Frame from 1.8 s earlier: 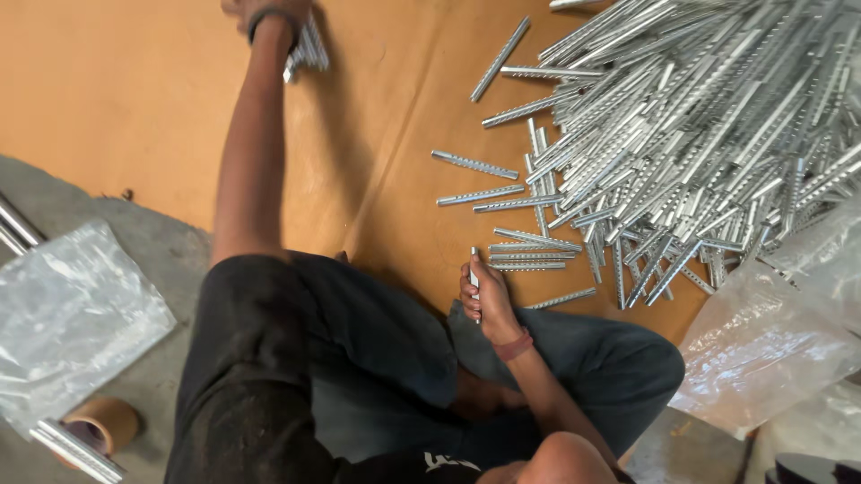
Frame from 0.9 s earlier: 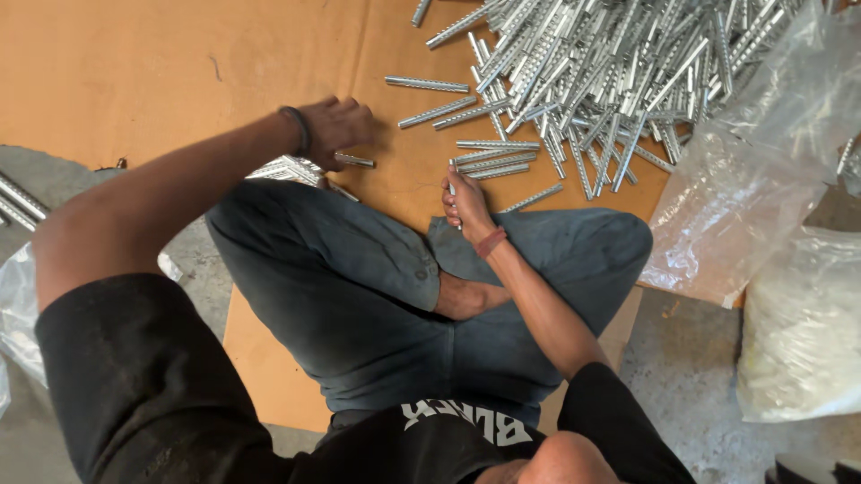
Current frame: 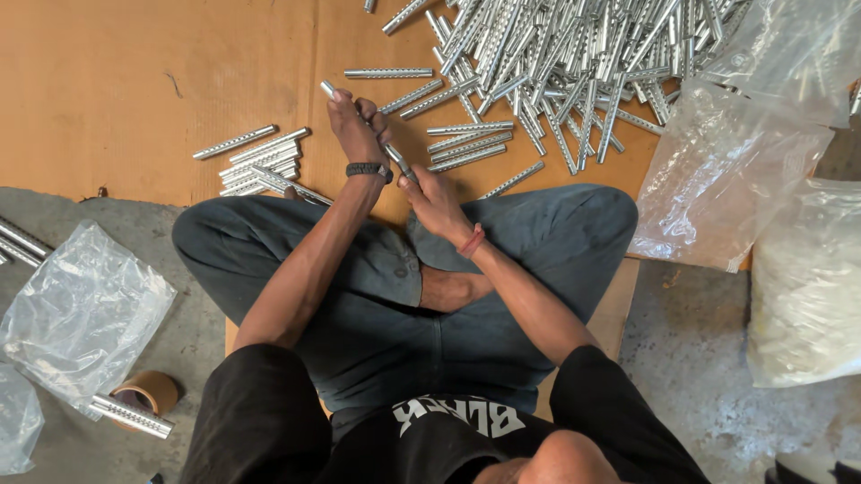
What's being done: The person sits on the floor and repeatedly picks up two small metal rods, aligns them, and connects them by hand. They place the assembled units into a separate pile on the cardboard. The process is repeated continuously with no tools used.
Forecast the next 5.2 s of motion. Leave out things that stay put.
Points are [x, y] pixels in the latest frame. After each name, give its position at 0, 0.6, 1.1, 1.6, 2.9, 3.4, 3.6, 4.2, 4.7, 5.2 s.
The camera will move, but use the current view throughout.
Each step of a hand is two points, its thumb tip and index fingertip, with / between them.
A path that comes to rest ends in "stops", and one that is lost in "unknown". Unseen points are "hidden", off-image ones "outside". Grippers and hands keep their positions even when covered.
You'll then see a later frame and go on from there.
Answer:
short metal rod: [414, 186] [409, 178] [398, 171] [396, 171] [402, 166] [396, 171] [397, 172] [393, 171] [390, 176] [397, 177]
perforated metal rod: [365, 128] [390, 64] hidden hidden hidden hidden hidden hidden hidden hidden
perforated metal rod: [235, 141] [235, 141] [235, 141] [268, 104] [366, 119] [362, 98] [409, 18] hidden hidden hidden
perforated metal rod: hidden hidden hidden hidden [281, 139] [281, 139] [281, 139] [294, 132] [348, 123] [354, 129]
left hand: [333, 92]/[351, 100] [394, 31]/[392, 36] [252, 84]/[232, 58] [260, 118]/[247, 93] [377, 127]/[379, 131] [375, 115]/[366, 113] [410, 56]/[395, 40] [299, 129]/[282, 117] [326, 93]/[336, 98] [335, 103]/[345, 107]

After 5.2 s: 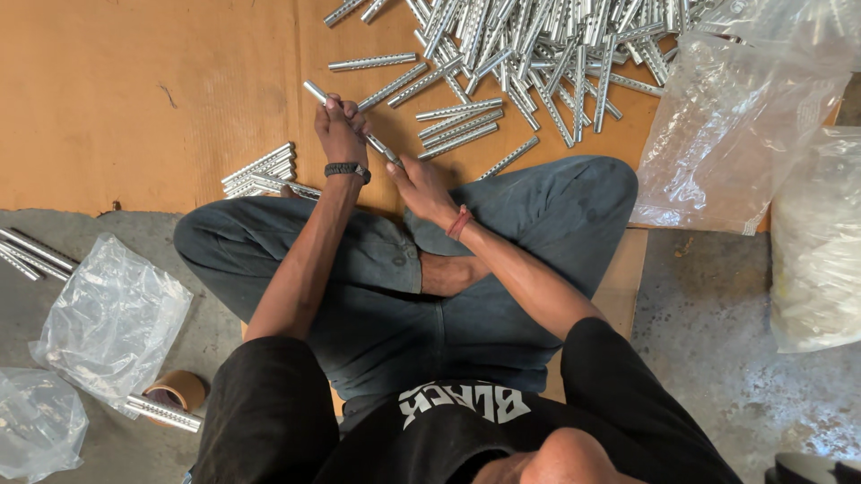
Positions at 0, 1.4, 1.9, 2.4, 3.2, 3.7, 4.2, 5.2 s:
perforated metal rod: hidden hidden hidden hidden [201, 18] [186, 27] hidden hidden
left hand: [331, 98]/[342, 100] [275, 148]/[269, 136] [324, 93]/[327, 89] [315, 94]/[326, 97] outside [211, 47]/[196, 47] unknown
right hand: [389, 167]/[401, 176] [396, 148]/[394, 173] [384, 164]/[390, 184] [381, 172]/[396, 188] [395, 167]/[403, 186] [388, 167]/[400, 186] [397, 160]/[405, 180] [378, 162]/[387, 179]

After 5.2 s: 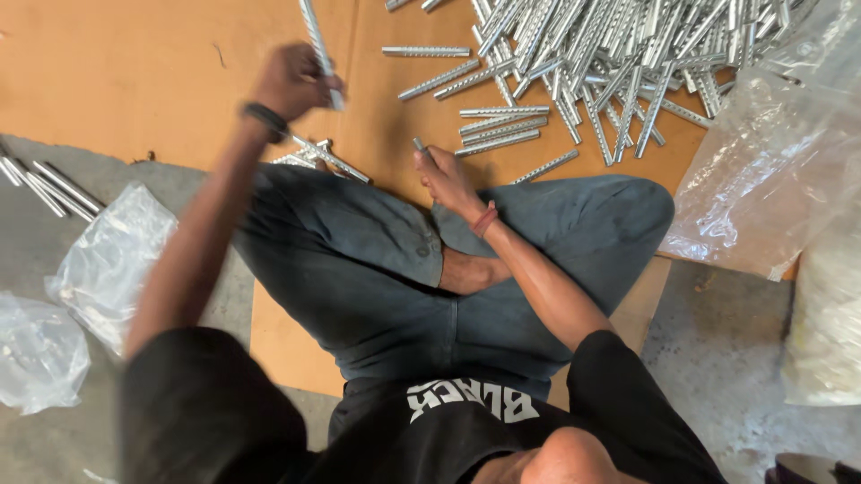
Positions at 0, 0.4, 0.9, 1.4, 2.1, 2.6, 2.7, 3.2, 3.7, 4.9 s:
short metal rod: [424, 153] [432, 154] [438, 156] [440, 144] [442, 146] [423, 157] [425, 155] [431, 173] [436, 162] [437, 153]
perforated metal rod: [320, 51] [393, 89] [384, 50] hidden hidden hidden hidden hidden hidden hidden
perforated metal rod: hidden hidden hidden hidden hidden [384, 101] [385, 103] [398, 98] [437, 58] hidden
left hand: [332, 84]/[319, 72] [415, 117]/[411, 110] [419, 79]/[407, 81] unknown
right hand: [419, 153]/[423, 171] [420, 149]/[428, 166] [431, 151]/[437, 165] [435, 142]/[441, 163] [433, 143]/[443, 166] [415, 158]/[426, 175] [417, 158]/[426, 175] [423, 152]/[421, 171] [432, 141]/[429, 165] [434, 137]/[433, 161]

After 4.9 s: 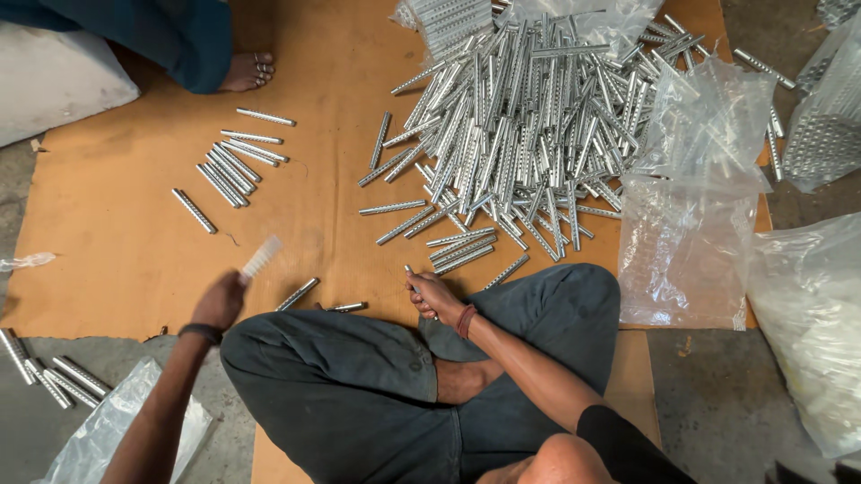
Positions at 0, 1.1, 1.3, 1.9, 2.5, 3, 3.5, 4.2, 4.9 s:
short metal rod: [414, 282] [419, 279] [417, 282] [418, 282] [422, 283] [408, 276] [415, 274] [426, 283] [428, 271]
perforated metal rod: [253, 266] [389, 229] [371, 214] hidden hidden hidden hidden hidden hidden
perforated metal rod: [297, 294] [297, 294] [297, 294] [297, 294] [266, 272] [368, 222] [381, 221] [399, 228] hidden
left hand: [247, 276]/[245, 280] [394, 236]/[397, 237] [383, 223]/[385, 225] [378, 150]/[369, 124] [263, 290]/[264, 282] [363, 219]/[371, 219] [386, 224]/[389, 227] [405, 233]/[404, 238] [464, 91]/[458, 88]

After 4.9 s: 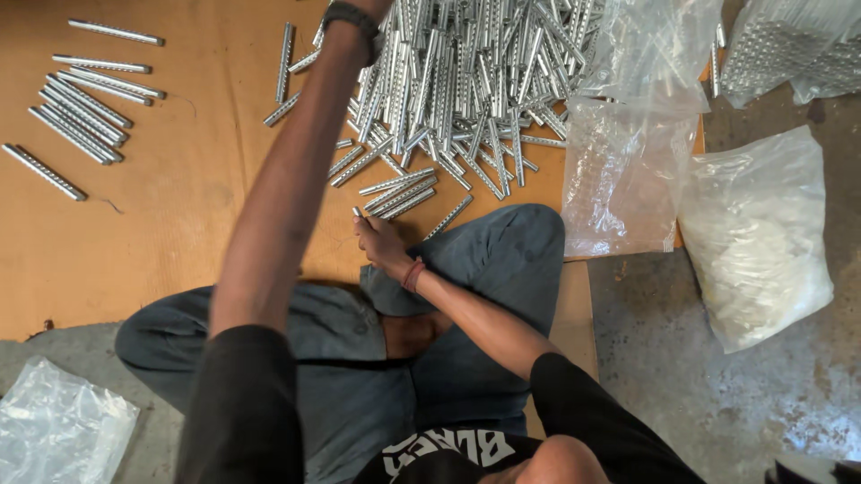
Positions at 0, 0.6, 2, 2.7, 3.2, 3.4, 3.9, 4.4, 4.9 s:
short metal rod: [362, 222] [365, 227] [342, 236] [350, 229] [350, 233] [359, 237] [373, 251] [368, 253] [358, 237]
perforated metal rod: [263, 278] [264, 278] [285, 197] [354, 37] hidden hidden hidden hidden hidden
bunch of perforated metal rods: [78, 121] [78, 121] [78, 121] [78, 121] [78, 121] [78, 121] [78, 121] [106, 125] [215, 239]
left hand: outside [288, 270]/[281, 259] [252, 176]/[248, 166] [374, 52]/[357, 24] [177, 227]/[170, 196] [183, 314]/[176, 272] [93, 159]/[18, 166] [144, 145]/[94, 139] [245, 232]/[213, 208]
right hand: [355, 218]/[358, 234] [358, 216]/[360, 234] [332, 233]/[339, 246] [346, 222]/[349, 240] [346, 226]/[351, 242] [349, 226]/[354, 242] [358, 230]/[361, 247] [353, 235]/[357, 251] [348, 226]/[352, 242]

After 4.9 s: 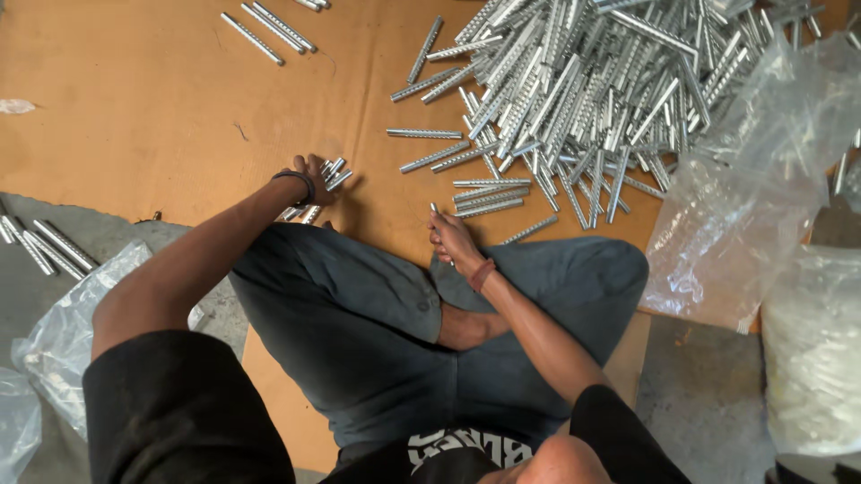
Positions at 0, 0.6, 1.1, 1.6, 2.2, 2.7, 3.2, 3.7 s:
short metal rod: [440, 226] [426, 217] [426, 228] [438, 213] [434, 213] [424, 220] [429, 238] [454, 207]
bunch of perforated metal rods: [316, 188] [333, 199] stops
perforated metal rod: hidden [379, 175] [404, 170] hidden hidden hidden hidden hidden
perforated metal rod: hidden hidden hidden hidden [331, 164] [376, 179] [395, 180] [424, 76]
left hand: [338, 192]/[317, 162] [360, 151]/[379, 161] [389, 144]/[405, 167] [440, 46]/[428, 49] [339, 159]/[321, 155] [350, 133]/[368, 161] [382, 134]/[390, 167] [444, 56]/[446, 82]
right hand: [434, 213]/[432, 229] [419, 220]/[427, 234] [426, 221]/[423, 226] [434, 211]/[437, 228] [428, 211]/[431, 229] [418, 222]/[425, 237] [427, 225]/[426, 242] [447, 208]/[451, 213]

